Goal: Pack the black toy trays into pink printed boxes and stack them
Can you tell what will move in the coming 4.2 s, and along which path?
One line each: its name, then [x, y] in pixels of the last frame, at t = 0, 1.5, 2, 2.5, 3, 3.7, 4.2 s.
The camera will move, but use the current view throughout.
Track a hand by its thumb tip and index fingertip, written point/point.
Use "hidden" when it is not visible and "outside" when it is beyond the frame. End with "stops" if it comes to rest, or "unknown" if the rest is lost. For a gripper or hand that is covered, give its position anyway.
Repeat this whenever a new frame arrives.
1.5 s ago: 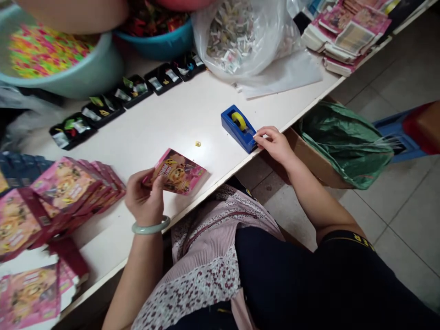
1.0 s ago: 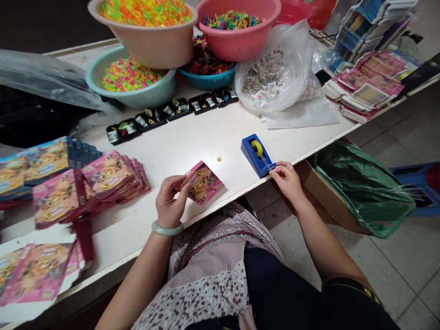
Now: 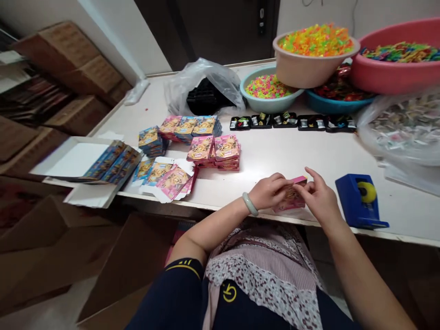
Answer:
pink printed box: [291, 194] [249, 187] [250, 188] [249, 188] [247, 186] [241, 185] [240, 186]
black toy tray: [261, 121] [261, 121] [261, 121] [259, 123] [258, 130] [278, 172] [276, 171]
small yellow toy piece: hidden [268, 139] [264, 128] hidden hidden hidden hidden
left hand: [287, 191]/[294, 185] [265, 207]/[268, 189] [267, 212]/[268, 189] [266, 208]/[267, 190] [267, 209]/[266, 191] [258, 203]/[255, 193] [257, 195]/[257, 194]
right hand: [294, 185]/[304, 170] [263, 136]/[267, 130] [260, 122]/[261, 122] [254, 127]/[252, 125] [257, 133]/[257, 133] [282, 173]/[281, 172] [274, 181]/[271, 170]

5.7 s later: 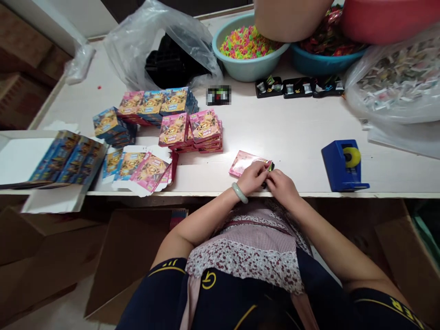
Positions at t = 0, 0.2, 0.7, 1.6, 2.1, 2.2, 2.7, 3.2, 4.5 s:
pink printed box: [249, 167] [261, 168] [259, 175] [260, 181] [257, 176] [263, 169] [265, 165] [268, 172] [197, 119]
pink printed box: [149, 171] [149, 171] [149, 171] [149, 171] [149, 171] [149, 171] [149, 171] [149, 171] [159, 176]
black toy tray: [268, 171] [266, 171] [258, 166] hidden hidden hidden hidden hidden hidden
left hand: [266, 171]/[264, 176] [264, 162]/[262, 164] [247, 173]/[242, 161] [251, 181]/[254, 176] [249, 177]/[252, 169] [252, 172]/[254, 165] [255, 168]/[258, 161] [262, 177]/[267, 167] [155, 181]/[145, 179]
right hand: [268, 179]/[264, 180] [273, 177]/[269, 163] [278, 172]/[275, 160] [269, 177]/[269, 176] [280, 181]/[281, 167] [328, 174]/[327, 165] [367, 178]/[359, 180] [288, 183]/[282, 177] [212, 129]/[215, 121]

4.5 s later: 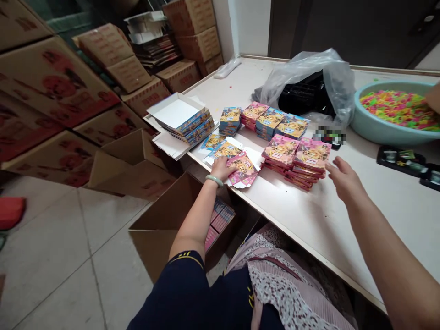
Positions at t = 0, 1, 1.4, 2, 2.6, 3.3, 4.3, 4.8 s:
pink printed box: [241, 167] [318, 187] [371, 226] [355, 226] [355, 235] [355, 236] [397, 246] [414, 265]
left hand: [237, 169]/[231, 162] [301, 188]/[305, 181] [355, 227]/[368, 215] [348, 226]/[344, 204] [357, 217]/[351, 210] [347, 226]/[356, 226] [384, 234]/[392, 230] [397, 260]/outside
right hand: [324, 162]/[326, 155] [342, 202]/[344, 186] [375, 234]/[365, 233] [364, 235]/[366, 224] [388, 239]/[388, 231] [382, 249]/[376, 240] outside outside/[430, 245]

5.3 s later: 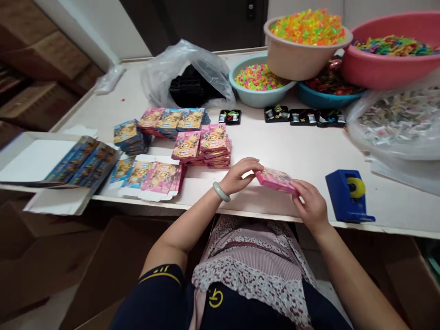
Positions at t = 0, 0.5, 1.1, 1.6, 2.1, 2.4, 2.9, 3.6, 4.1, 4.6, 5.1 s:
pink printed box: [277, 181] [250, 186] [249, 186] [243, 179] [245, 179] [246, 174] [250, 179] [250, 175] [250, 175] [256, 181] [274, 188]
black toy tray: [230, 116] [230, 116] [230, 124] [276, 167] [278, 170] [281, 186] [276, 191] [270, 186] [269, 186] [277, 191] [276, 183]
left hand: [256, 175]/[264, 170] [259, 210]/[265, 190] [253, 210]/[260, 188] [259, 204]/[257, 185] [259, 192]/[257, 191] [258, 179]/[256, 182] [265, 180]/[263, 182] [268, 178]/[264, 179] [269, 177]/[265, 178] [274, 184]/[273, 185] [261, 177]/[264, 176]
right hand: [291, 194]/[285, 182] [242, 143]/[240, 132] [233, 132]/[232, 118] [276, 178]/[284, 161] [275, 180]/[272, 169] [282, 199]/[274, 186] [277, 205]/[268, 193] [267, 197]/[262, 188] [261, 195]/[262, 182] [275, 197]/[272, 198] [281, 187]/[279, 178]

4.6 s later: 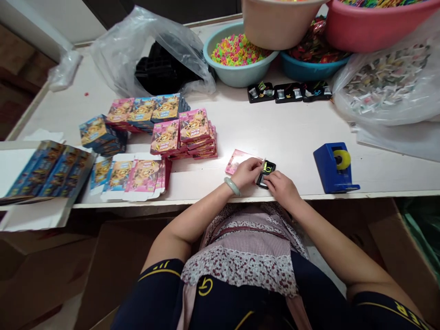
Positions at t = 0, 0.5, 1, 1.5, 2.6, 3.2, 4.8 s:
pink printed box: [244, 167] [260, 172] [248, 182] [250, 185] [253, 178] [258, 175] [235, 143]
pink printed box: [144, 176] [144, 176] [144, 176] [144, 176] [144, 176] [144, 176] [153, 184]
black toy tray: [265, 174] [262, 166] [246, 171] [248, 175] hidden hidden hidden
left hand: [262, 168]/[262, 169] [245, 162]/[250, 161] [238, 183]/[232, 168] [235, 177]/[237, 168] [242, 179]/[244, 173] [246, 177]/[252, 170] [141, 182]/[132, 186]
right hand: [264, 181]/[262, 182] [267, 170]/[265, 161] [260, 180]/[254, 167] [265, 176]/[264, 165] [333, 178]/[333, 170] [351, 186]/[348, 190] [239, 148]/[242, 141]

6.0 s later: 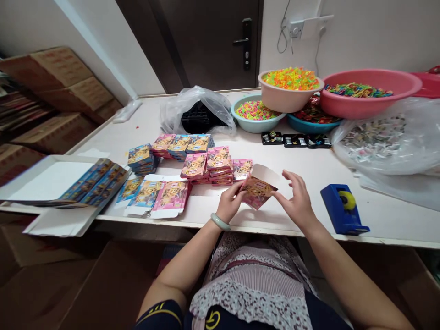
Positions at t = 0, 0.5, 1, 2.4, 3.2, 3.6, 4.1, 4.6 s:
pink printed box: [258, 189] [261, 198] [254, 201] [267, 203] [262, 209] [260, 209] [286, 198] [290, 200]
left hand: [247, 191]/[249, 183] [253, 199]/[253, 194] [252, 210]/[253, 204] [256, 204]/[256, 190] [258, 203]/[260, 202] [254, 205]/[254, 197] [272, 198]/[273, 192] [272, 200]/[278, 193]
right hand: [268, 193]/[271, 180] [270, 201]/[271, 193] [254, 209]/[252, 198] [280, 205]/[280, 192] [276, 205]/[275, 204] [276, 211]/[271, 202] [362, 217]/[362, 218] [364, 228]/[364, 235]

